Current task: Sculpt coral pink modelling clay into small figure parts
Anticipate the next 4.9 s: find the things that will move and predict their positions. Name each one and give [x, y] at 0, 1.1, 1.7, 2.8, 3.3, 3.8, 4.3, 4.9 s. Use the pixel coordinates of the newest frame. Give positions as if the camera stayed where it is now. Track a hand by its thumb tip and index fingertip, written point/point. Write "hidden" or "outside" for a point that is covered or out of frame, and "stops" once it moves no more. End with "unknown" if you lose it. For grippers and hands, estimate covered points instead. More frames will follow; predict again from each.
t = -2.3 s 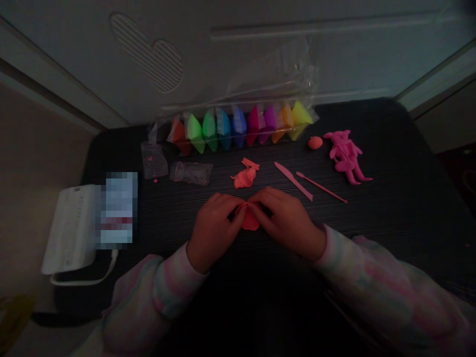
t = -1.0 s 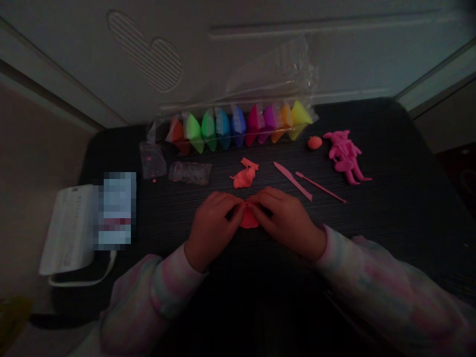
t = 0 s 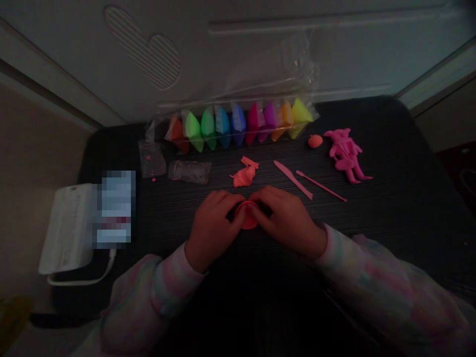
thin cupped coral pink clay disc: [248, 216] [249, 217] [248, 218] [249, 217] [251, 206] [254, 204] [255, 208] [254, 214]
left hand: [245, 207]/[246, 204] [246, 210]/[246, 208] [244, 210]/[243, 206] [246, 209]/[238, 217] [250, 211]/[251, 187] [248, 213]/[252, 187] [245, 207]/[256, 193] [248, 210]/[259, 198]
right hand: [250, 206]/[250, 208] [250, 209]/[250, 209] [250, 211]/[248, 208] [252, 210]/[259, 214] [263, 204]/[253, 199] [270, 199]/[268, 198] [268, 202]/[264, 199] [266, 211]/[261, 209]

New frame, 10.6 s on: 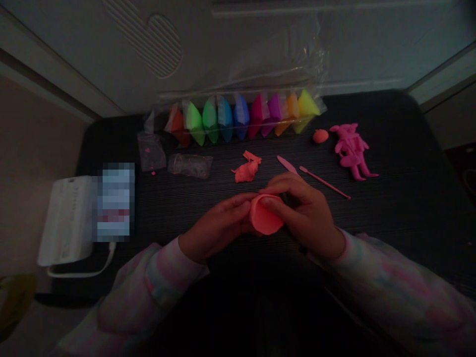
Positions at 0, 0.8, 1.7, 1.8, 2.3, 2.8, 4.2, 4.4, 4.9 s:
left hand: [252, 203]/[268, 198] [254, 205]/[271, 205] [254, 204]/[269, 206] [253, 204]/[269, 205] [251, 205]/[270, 200] [255, 203]/[270, 211] [251, 195]/[264, 208] [252, 196]/[264, 207] [254, 198]/[270, 199]
right hand: [261, 203]/[256, 196] [260, 208]/[257, 209] [261, 211]/[254, 211] [261, 209]/[255, 207] [260, 206]/[256, 201] [258, 210]/[255, 203] [264, 199]/[258, 198] [264, 197]/[257, 198] [258, 201]/[252, 197]

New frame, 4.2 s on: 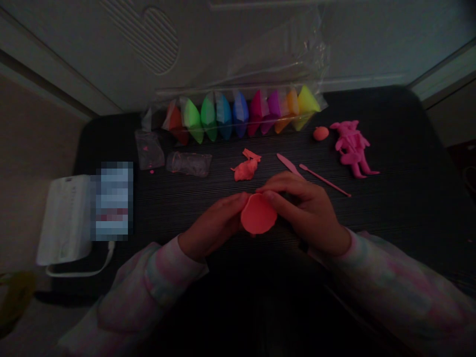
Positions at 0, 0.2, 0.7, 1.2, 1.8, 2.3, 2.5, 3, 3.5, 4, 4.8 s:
left hand: [250, 193]/[263, 207] [251, 194]/[263, 205] [253, 197]/[269, 198] [255, 199]/[267, 196] [257, 204]/[267, 195] [252, 198]/[267, 197] [255, 204]/[263, 187] [257, 212]/[262, 184] [259, 207]/[268, 199] [258, 210]/[261, 184] [255, 201]/[266, 199]
right hand: [263, 197]/[257, 197] [264, 195]/[256, 197] [257, 200]/[251, 196] [260, 199]/[252, 200] [262, 199]/[254, 196] [262, 201]/[253, 197] [260, 205]/[248, 199] stops

